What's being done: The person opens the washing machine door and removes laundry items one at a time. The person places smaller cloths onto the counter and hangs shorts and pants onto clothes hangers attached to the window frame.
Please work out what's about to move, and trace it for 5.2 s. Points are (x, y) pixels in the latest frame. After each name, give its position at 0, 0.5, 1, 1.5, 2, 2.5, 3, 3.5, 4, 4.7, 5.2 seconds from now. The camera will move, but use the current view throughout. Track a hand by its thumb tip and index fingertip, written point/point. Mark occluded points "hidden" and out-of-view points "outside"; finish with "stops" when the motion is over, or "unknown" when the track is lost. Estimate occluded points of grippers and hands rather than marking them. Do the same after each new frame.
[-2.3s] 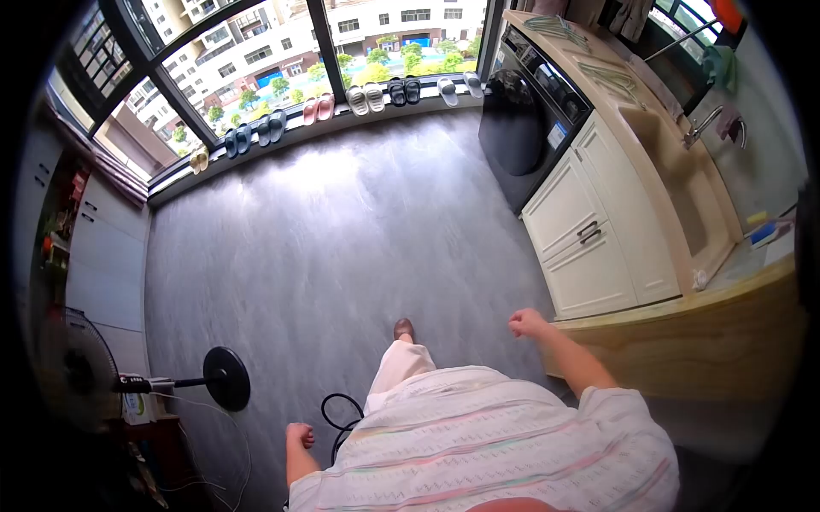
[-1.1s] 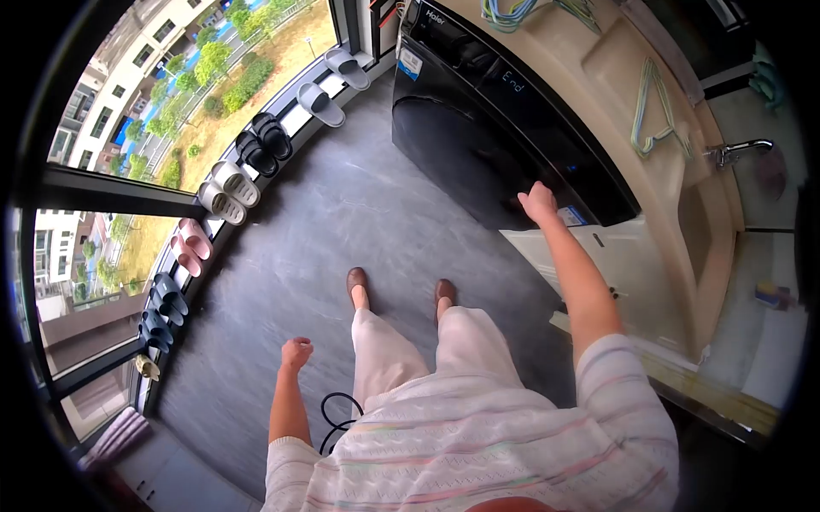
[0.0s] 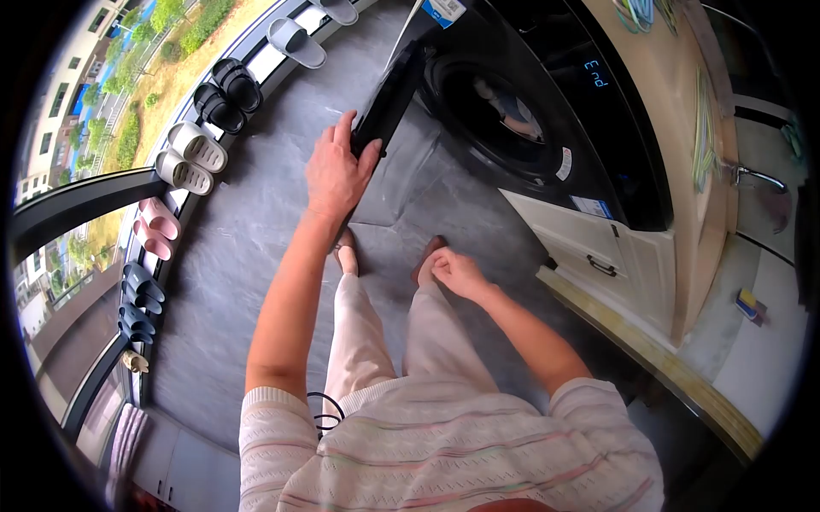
black round washing machine door: (384, 141) (310, 121) (295, 119) (296, 123) (301, 119) (316, 112) (331, 105) (321, 109) (311, 119) (302, 125) (327, 114)
small dark navy cloth: hidden hidden hidden (457, 147) (496, 164) (483, 198) (516, 138) outside outside stops
mauve cleaning rag: (773, 209) (773, 209) (773, 209) (773, 209) (773, 209) (773, 209) (773, 209) (773, 209) (779, 207) (778, 229) (517, 225)
left hand: (377, 144)/(354, 115) (302, 78)/(282, 66) (244, 56)/(248, 49) (278, 43)/(263, 52) (248, 57)/(252, 47) (274, 51)/(264, 55) (276, 59)/(265, 73) (272, 60)/(259, 82) (272, 81)/(262, 77) (313, 25)/(297, 32) (319, 30)/(306, 41)
right hand: (435, 269)/(435, 256) (475, 205)/(477, 201) (472, 114)/(477, 103) (456, 142)/(455, 144) (501, 163)/(491, 152) (491, 191)/(485, 184) (594, 124)/(581, 103) unknown

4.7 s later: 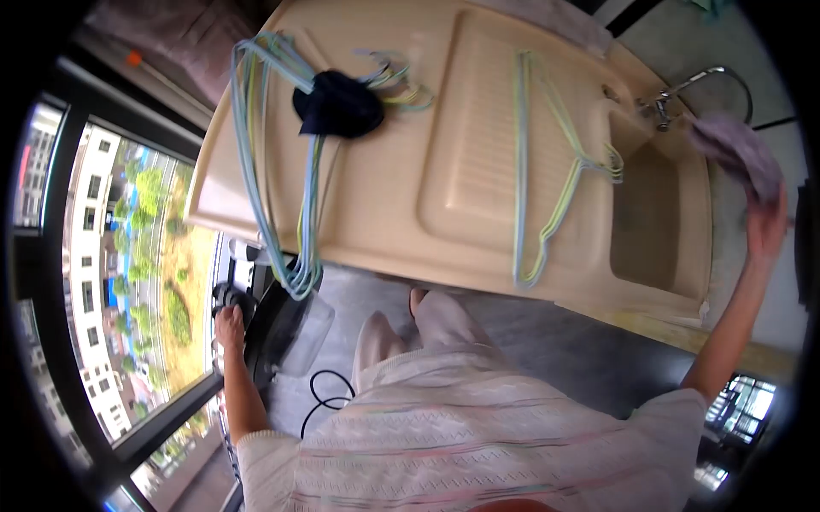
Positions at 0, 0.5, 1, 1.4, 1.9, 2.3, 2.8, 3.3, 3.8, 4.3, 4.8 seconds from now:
black round washing machine door: (282, 333) (294, 312) (294, 316) (292, 317) (295, 321) (296, 321) (290, 323) (295, 319) (309, 316) (298, 313) (294, 314)
mauve cleaning rag: (737, 151) (422, 354) (382, 236) (401, 240) (402, 242) (402, 244) (403, 245) (403, 270) (404, 302) (362, 336) (688, 187)
left hand: (236, 308)/(233, 310) (238, 322)/(239, 322) (238, 322)/(234, 320) (237, 329)/(230, 321) (236, 333)/(228, 321) (239, 336)/(236, 327) (243, 325)/(241, 321) (240, 331)/(235, 320) (239, 330)/(240, 330) (241, 331)/(246, 335) (234, 335)/(235, 334)
right hand: (778, 183)/(770, 166) (428, 335)/(426, 327) (368, 232)/(374, 222) (393, 246)/(390, 236) (437, 256)/(440, 250) (442, 252)/(446, 254) (393, 242)/(394, 236) (444, 255)/(449, 250) (401, 300)/(401, 298) (362, 363)/(340, 343) (729, 180)/(712, 164)

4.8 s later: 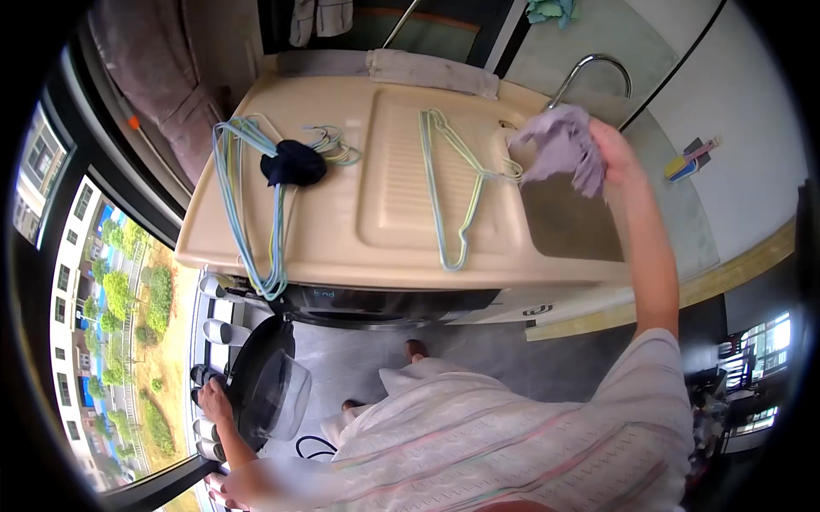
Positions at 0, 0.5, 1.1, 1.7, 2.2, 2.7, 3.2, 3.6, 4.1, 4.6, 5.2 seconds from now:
black round washing machine door: (272, 384) (266, 389) (266, 381) (258, 393) stops
mauve cleaning rag: (561, 147) (599, 74) (600, 77) (600, 77) (600, 77) (600, 77) (600, 77) (600, 77) (600, 77) hidden hidden
light grey drawstring pants: hidden hidden hidden hidden (375, 285) (383, 289) (357, 377) (421, 457) (461, 507) outside (678, 454)
left hand: (214, 385)/(215, 386) (266, 451)/(263, 453) (272, 390)/(267, 387) (297, 443)/(295, 438) (381, 463)/(381, 460) (386, 460)/(384, 458) (352, 438)/(347, 429) (394, 453)/(381, 439) (399, 511)/(396, 506) outside outside
right hand: (584, 119)/(569, 118) (608, 52)/(606, 49) (606, 63)/(611, 55) (383, 371)/(379, 362) (364, 313)/(369, 296) (378, 319)/(383, 314) (409, 422)/(415, 418) (472, 440)/(492, 425) (522, 490)/(516, 484) (565, 479)/(560, 476) (647, 463)/(645, 457)

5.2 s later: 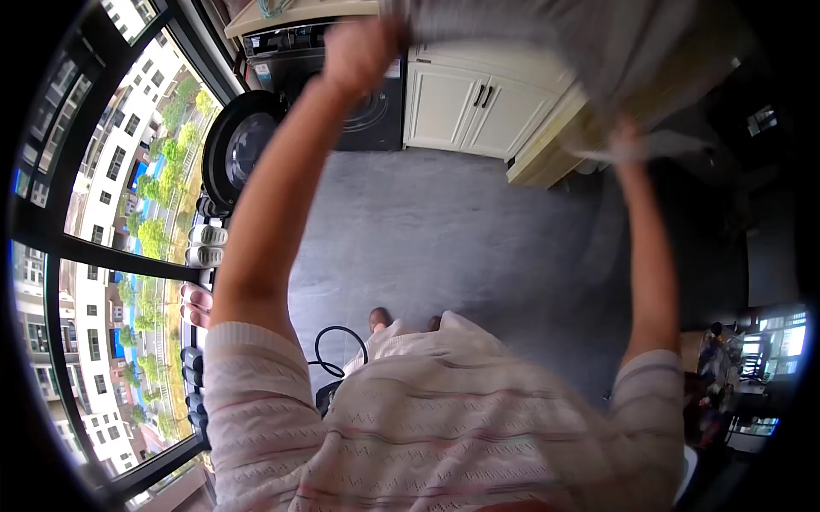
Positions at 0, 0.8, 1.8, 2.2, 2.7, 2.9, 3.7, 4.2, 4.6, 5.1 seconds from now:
light grey drawstring pants: (564, 38) (452, 264) (427, 238) (495, 265) (431, 213) (430, 195) (462, 152) (426, 245) (495, 274) (503, 259)
left hand: (330, 90)/(333, 81) (378, 223)/(383, 218) (535, 268)/(526, 244) (552, 380)/(581, 339) (333, 189)/(335, 193) (360, 173)/(342, 172) (371, 191)/(379, 186) (526, 282)/(540, 255) (526, 403)/(573, 370) (517, 425)/(566, 402)
right hand: (601, 166)/(594, 158) (540, 257)/(534, 254) (457, 228)/(446, 219) (459, 232)/(447, 220) (556, 179)/(529, 169) (530, 130)/(507, 117) (664, 107)/(652, 95) (441, 252)/(435, 244) (489, 248)/(483, 239) (518, 250)/(514, 239)

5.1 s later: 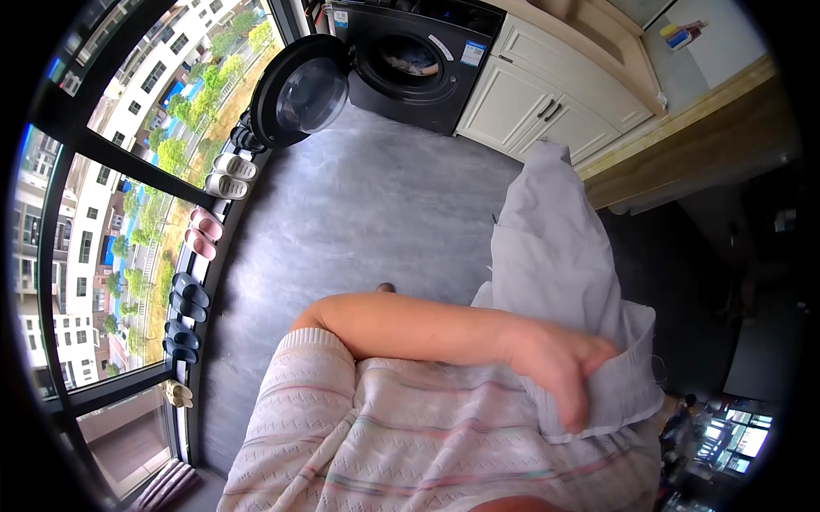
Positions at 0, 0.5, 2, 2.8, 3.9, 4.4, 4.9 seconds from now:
light grey drawstring pants: (564, 275) (472, 214) (504, 180) (460, 269) (523, 225) (478, 280) (475, 261)
left hand: (574, 434)/(610, 419) (353, 115)/(371, 117) (446, 174)/(438, 160) (372, 220)/(370, 222) (460, 242)/(479, 238) (492, 280)/(498, 274) (480, 278)/(480, 270)
right hand: (563, 269)/(560, 258) (598, 260)/(588, 245) (633, 165)/(625, 160) (570, 254)/(565, 256) (611, 231)/(597, 228) (501, 285)/(496, 268) (498, 264)/(499, 257)

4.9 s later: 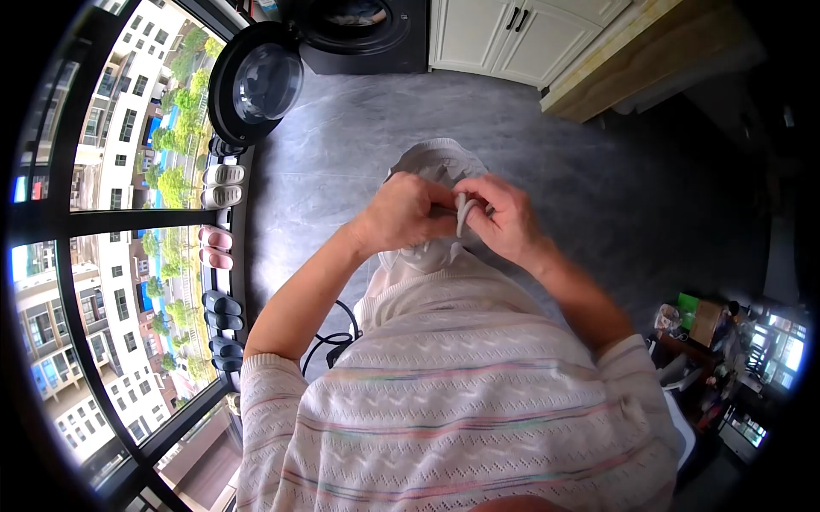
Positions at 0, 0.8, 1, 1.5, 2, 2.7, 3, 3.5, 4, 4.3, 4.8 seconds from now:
light grey drawstring pants: (438, 205) (441, 244) (453, 250) (452, 244) (440, 254) (431, 234) (419, 224) (415, 220) (395, 258) (406, 261) (411, 259)
left hand: (450, 223)/(449, 213) (471, 249)/(475, 214) (484, 244)/(481, 225) (476, 249)/(479, 234) (477, 213)/(477, 207) (417, 164)/(406, 193) (361, 156)/(362, 182) (428, 167)/(426, 195) (396, 236)/(417, 181) (396, 240)/(416, 153) (419, 251)/(424, 212)
right hand: (465, 202)/(464, 195) (497, 129)/(486, 159) (494, 119)/(488, 159) (501, 93)/(447, 117) (320, 198)/(272, 153) (491, 232)/(493, 214) (522, 216)/(548, 200) (469, 205)/(446, 147) (401, 225)/(413, 224) (409, 227)/(406, 210) (437, 201)/(430, 221)

